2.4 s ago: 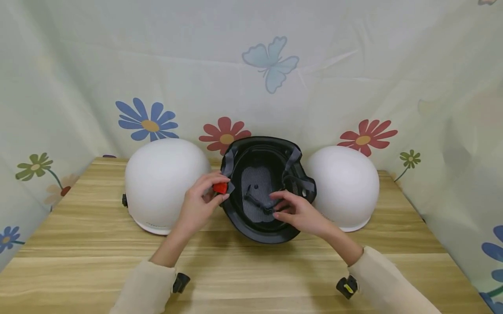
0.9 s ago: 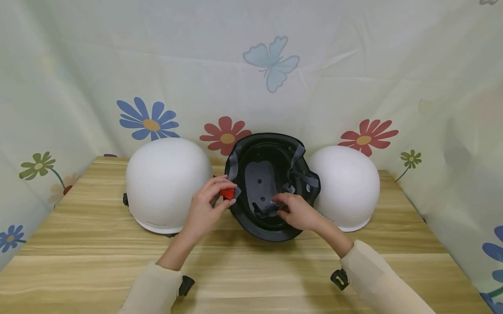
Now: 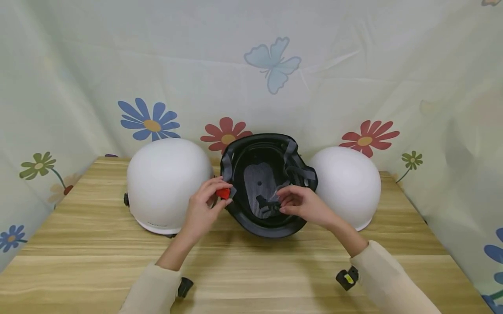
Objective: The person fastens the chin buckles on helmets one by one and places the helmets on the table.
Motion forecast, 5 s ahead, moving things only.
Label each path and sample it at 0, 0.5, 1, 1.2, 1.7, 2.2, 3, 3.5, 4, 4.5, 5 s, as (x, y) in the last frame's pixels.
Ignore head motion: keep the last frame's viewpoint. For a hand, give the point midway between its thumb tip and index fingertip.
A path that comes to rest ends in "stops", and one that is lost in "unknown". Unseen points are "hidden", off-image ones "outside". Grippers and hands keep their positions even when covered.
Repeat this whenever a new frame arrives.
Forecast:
black helmet: (266, 185) (263, 181) (263, 180) (263, 180) (263, 176) stops
left hand: (228, 193) (228, 191) (228, 190) (229, 189) (230, 188) (231, 186) (244, 188) (248, 190) (253, 193) (249, 189) (249, 190)
right hand: (273, 202) (280, 203) (283, 204) (283, 204) (283, 202) (282, 201) (276, 196) (268, 191) stops

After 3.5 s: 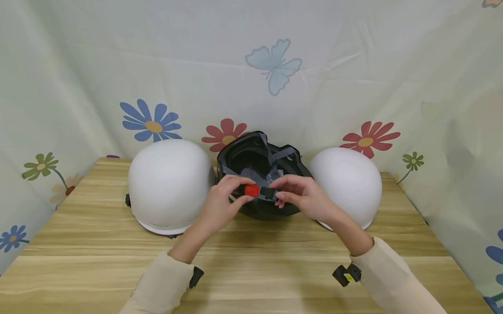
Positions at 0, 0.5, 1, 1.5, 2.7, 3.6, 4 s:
right hand: (269, 192) (267, 194) (267, 195) (268, 192) (267, 192) (268, 196) (272, 203)

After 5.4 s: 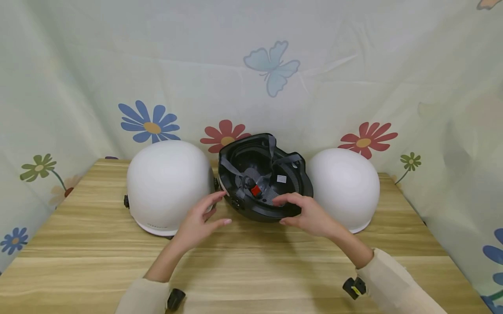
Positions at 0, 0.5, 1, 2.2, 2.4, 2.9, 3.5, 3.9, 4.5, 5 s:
black helmet: (265, 179) (261, 180) (258, 179) (261, 177) (263, 178) (267, 181) (268, 184) (268, 186) (267, 189) (263, 192)
right hand: (271, 212) (269, 199) (279, 178) (288, 181) (291, 177) (304, 176) (304, 179) (302, 178) (298, 188) (292, 195)

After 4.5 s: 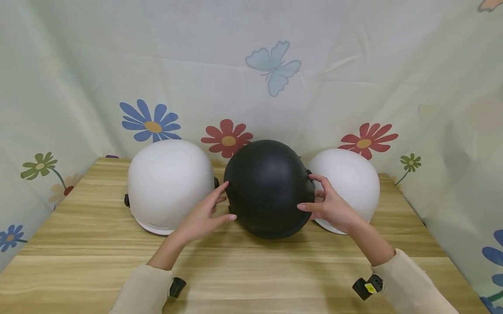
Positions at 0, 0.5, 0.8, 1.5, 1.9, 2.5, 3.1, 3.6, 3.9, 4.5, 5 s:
left hand: (229, 197) (228, 198) (227, 197) (227, 199) (228, 198) (229, 197) (222, 203) (206, 215) (191, 222) (160, 223) (142, 219)
right hand: (299, 188) (292, 195) (290, 196) (288, 199) (288, 200) (287, 199) (288, 202) (287, 207) (283, 209) (275, 212) (266, 216)

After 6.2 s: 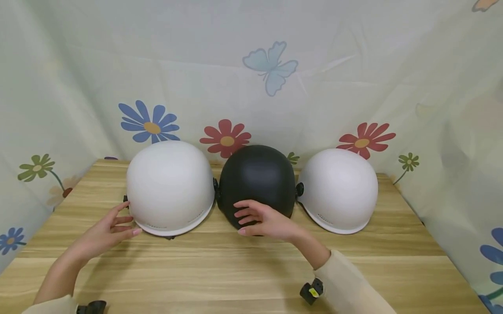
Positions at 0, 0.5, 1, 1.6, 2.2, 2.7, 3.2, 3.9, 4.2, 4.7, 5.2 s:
white helmet: (170, 188) (170, 188) (170, 188) (170, 188) (170, 188) (170, 188) (169, 187) (168, 184) (166, 182) (163, 179) (162, 177)
right hand: (232, 217) (223, 215) (214, 209) (204, 199) (201, 197) (200, 198) (200, 198) (203, 196) stops

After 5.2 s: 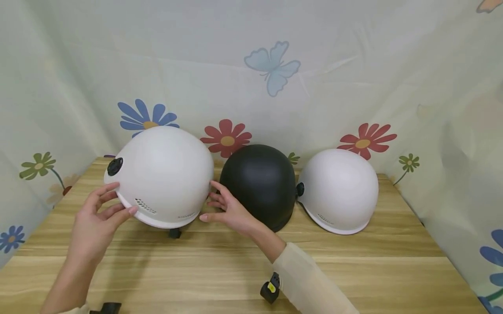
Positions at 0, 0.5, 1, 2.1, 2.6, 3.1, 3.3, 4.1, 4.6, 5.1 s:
white helmet: (162, 177) (161, 176) (162, 177) (169, 174) (173, 173) (171, 173) (172, 176) (180, 178) stops
left hand: (128, 193) (129, 193) (128, 192) (143, 184) (147, 184) (145, 183) (146, 183) (163, 201) (168, 204) (175, 207)

